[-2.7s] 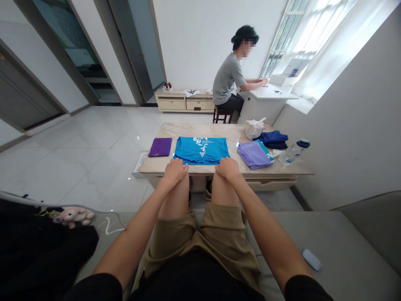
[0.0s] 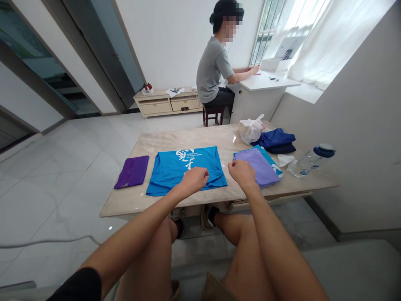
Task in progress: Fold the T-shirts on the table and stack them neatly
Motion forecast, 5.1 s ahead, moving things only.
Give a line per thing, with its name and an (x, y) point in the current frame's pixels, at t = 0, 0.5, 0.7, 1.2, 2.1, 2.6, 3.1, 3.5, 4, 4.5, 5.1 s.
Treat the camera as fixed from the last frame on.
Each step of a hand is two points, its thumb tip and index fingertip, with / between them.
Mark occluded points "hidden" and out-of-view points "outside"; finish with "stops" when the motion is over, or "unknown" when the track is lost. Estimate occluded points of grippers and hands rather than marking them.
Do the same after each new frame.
bright blue T-shirt with white print: (184, 168) (185, 171) (183, 171) (194, 182) (185, 184) (187, 184) (188, 184) (187, 182) (187, 185) (183, 184) (180, 187)
left hand: (206, 177)/(206, 178) (223, 180)/(213, 173) (217, 178)/(214, 177) (227, 195)/(225, 197) (170, 184)/(168, 186) (169, 185)/(167, 188) (164, 187)/(163, 189) (163, 185)/(160, 187) (158, 188)/(154, 191) (160, 194)/(157, 192) (167, 174)/(163, 181)

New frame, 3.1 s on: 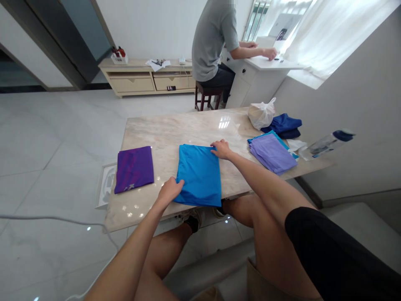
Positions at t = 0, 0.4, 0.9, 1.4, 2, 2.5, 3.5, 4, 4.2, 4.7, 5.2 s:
bright blue T-shirt with white print: (200, 175) (198, 173) (197, 175) (196, 177) (196, 180) (197, 166) (203, 181) (196, 178) (196, 178) (195, 183) (199, 185)
left hand: (181, 182)/(178, 184) (178, 180)/(174, 183) (172, 184)/(168, 189) (178, 191)/(175, 190) (185, 167)/(180, 175) (182, 163)/(176, 164) (186, 179)/(176, 183) (175, 170)/(171, 170) (188, 186)/(178, 188) (188, 200)/(182, 205) (200, 199)/(197, 203)
right hand: (212, 150)/(210, 147) (213, 147)/(214, 148) (198, 141)/(199, 141) (222, 147)/(221, 146) (209, 172)/(214, 173) (215, 153)/(217, 157) (222, 167)/(223, 167) (218, 182)/(224, 184) (211, 173)/(216, 173) (212, 200)/(216, 198) (213, 198)/(212, 195)

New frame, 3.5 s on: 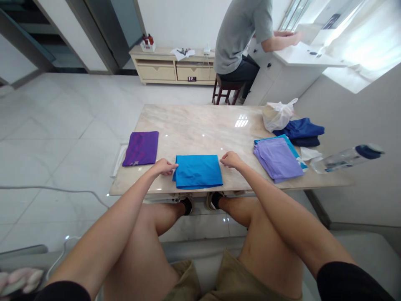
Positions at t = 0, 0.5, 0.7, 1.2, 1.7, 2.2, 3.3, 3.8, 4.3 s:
bright blue T-shirt with white print: (198, 171) (192, 167) (192, 167) (190, 171) (193, 174) (189, 175) (118, 177) (103, 137) (140, 148)
left hand: (182, 166)/(173, 168) (175, 156)/(172, 155) (183, 172)/(174, 172) (179, 184)/(173, 187) (192, 186)/(189, 189) (185, 184)/(180, 184) (91, 170)/(89, 174) (79, 128)/(75, 131) (131, 164)/(128, 164)
right hand: (220, 162)/(221, 162) (212, 175)/(217, 177) (207, 165)/(213, 166) (202, 190)/(206, 189) (203, 188)/(204, 185) unknown

